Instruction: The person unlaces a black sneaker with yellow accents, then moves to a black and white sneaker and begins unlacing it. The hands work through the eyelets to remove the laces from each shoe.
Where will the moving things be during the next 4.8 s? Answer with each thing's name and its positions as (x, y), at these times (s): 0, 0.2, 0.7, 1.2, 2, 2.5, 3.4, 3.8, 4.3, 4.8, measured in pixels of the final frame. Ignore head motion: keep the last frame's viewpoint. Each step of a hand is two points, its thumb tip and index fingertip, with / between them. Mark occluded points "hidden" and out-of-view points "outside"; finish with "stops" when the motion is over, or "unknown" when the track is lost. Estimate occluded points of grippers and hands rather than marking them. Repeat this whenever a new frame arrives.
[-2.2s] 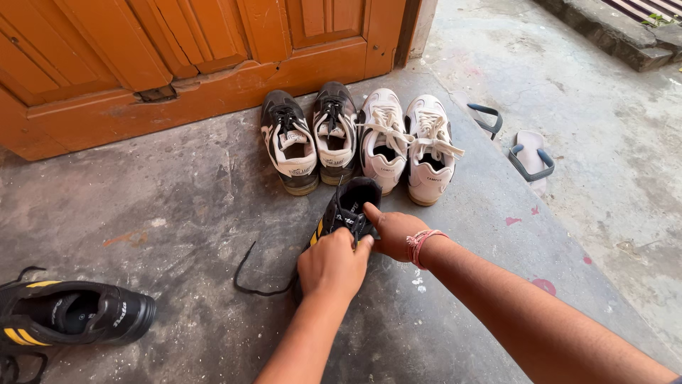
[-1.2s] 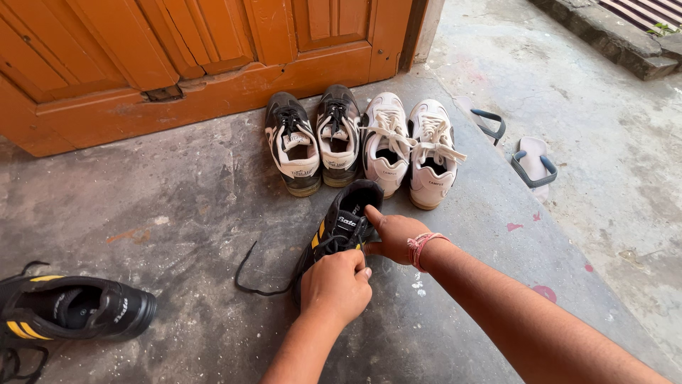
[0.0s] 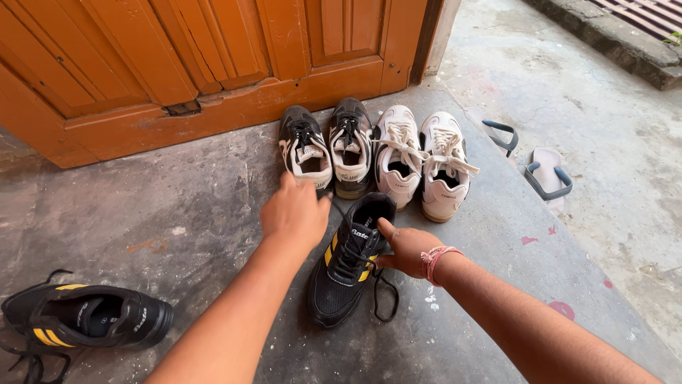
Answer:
left hand: (328, 201)/(308, 194) (353, 202)/(315, 144) (341, 242)/(333, 248) (332, 257)/(328, 264) (328, 245)/(327, 244) (320, 256)/(320, 260) (334, 244)/(331, 247) (311, 253)/(309, 253) (309, 259)/(308, 260) (333, 245)/(329, 244)

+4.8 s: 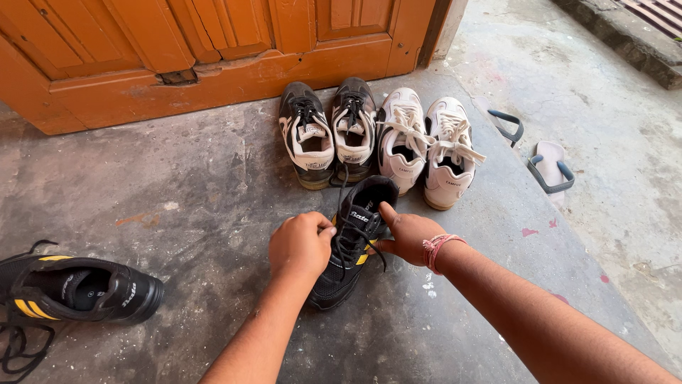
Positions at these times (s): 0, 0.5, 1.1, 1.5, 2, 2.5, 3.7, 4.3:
black sneaker with yellow stripes: (351, 242) (348, 243) (347, 243) (349, 241) (352, 231) (355, 227) (349, 235) (345, 241)
black shoelace: (345, 244) (341, 250) (299, 253) (343, 248) (296, 281) (298, 279) (346, 236) (343, 245)
left hand: (332, 229)/(327, 228) (318, 226)/(313, 216) (265, 238)/(265, 238) (317, 228)/(319, 227) (358, 256)/(357, 253) (368, 249)/(357, 245) (362, 268)/(347, 253) (391, 276)/(384, 279)

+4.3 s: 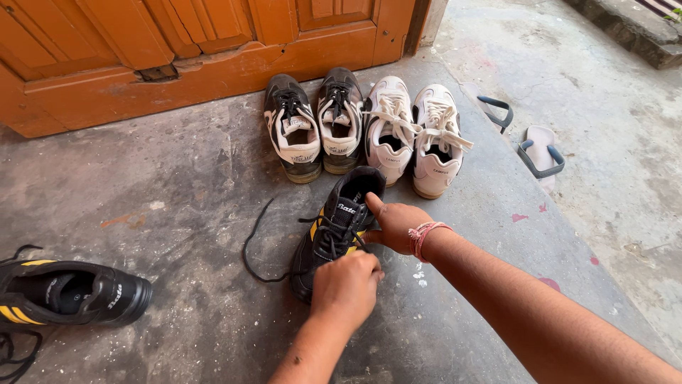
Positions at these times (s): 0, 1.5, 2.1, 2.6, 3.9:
black shoelace: (331, 238) (330, 242) (330, 244) (336, 261) (336, 249)
left hand: (380, 267)/(374, 271) (379, 267)/(373, 275) (398, 285)/(392, 289) (317, 231)/(307, 219) (324, 234)/(311, 228)

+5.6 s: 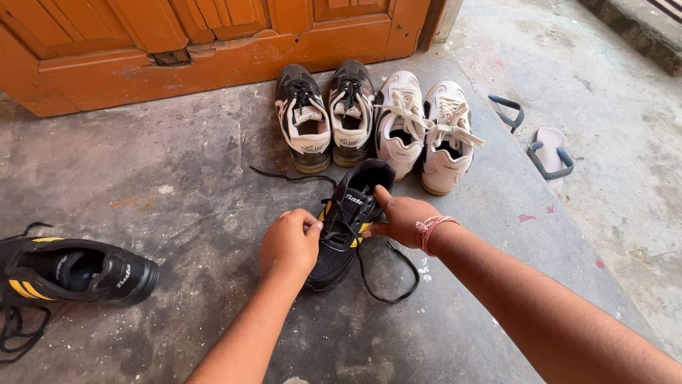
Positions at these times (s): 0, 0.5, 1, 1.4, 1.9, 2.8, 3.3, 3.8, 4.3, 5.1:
black shoelace: (342, 229) (343, 227) (338, 228) (338, 228) (339, 229) (334, 227) (335, 231) (332, 233) (314, 232) (281, 273)
left hand: (317, 225)/(312, 230) (329, 223)/(324, 218) (308, 221)/(308, 215) (314, 219)/(313, 222) (326, 217)/(325, 214) (300, 220)/(298, 221) (320, 222)/(316, 222) (318, 221)/(314, 206) (289, 227)/(287, 233) (351, 234)/(349, 234)

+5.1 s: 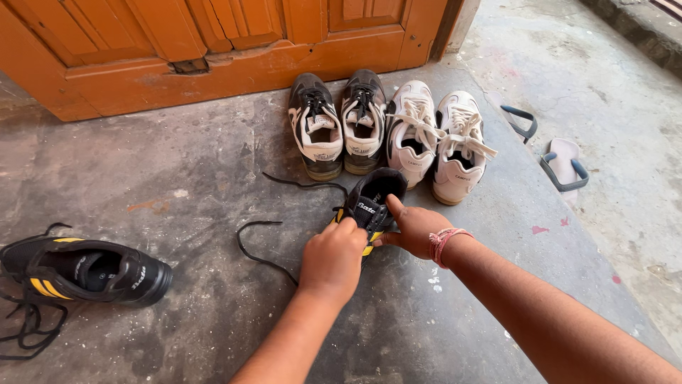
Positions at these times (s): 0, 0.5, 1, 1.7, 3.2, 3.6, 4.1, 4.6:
black shoelace: (293, 278) (289, 271) (298, 283) (299, 285) (341, 245) (343, 245) stops
left hand: (363, 242)/(361, 242) (343, 258)/(347, 251) (362, 247)/(363, 246) (371, 245)/(359, 243) (379, 246)/(378, 259) (394, 252)/(385, 259) (408, 268)/(403, 277) (394, 255)/(393, 267)

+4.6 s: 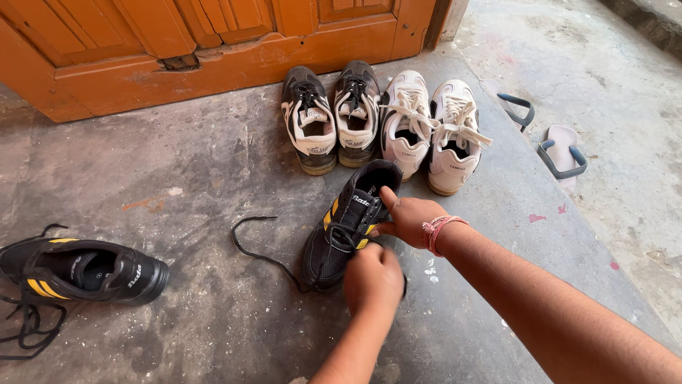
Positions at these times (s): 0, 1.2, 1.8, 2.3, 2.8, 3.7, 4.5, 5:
black shoelace: (341, 238) (352, 254) (341, 234) (345, 238) (346, 240) (343, 238) (341, 240) (335, 237)
left hand: (388, 246)/(388, 258) (347, 243)/(327, 235) (321, 170)/(309, 157) (334, 229)/(326, 232) (336, 241)/(329, 252) (319, 228)/(314, 231) (327, 227)/(325, 223) (299, 239)/(298, 236)

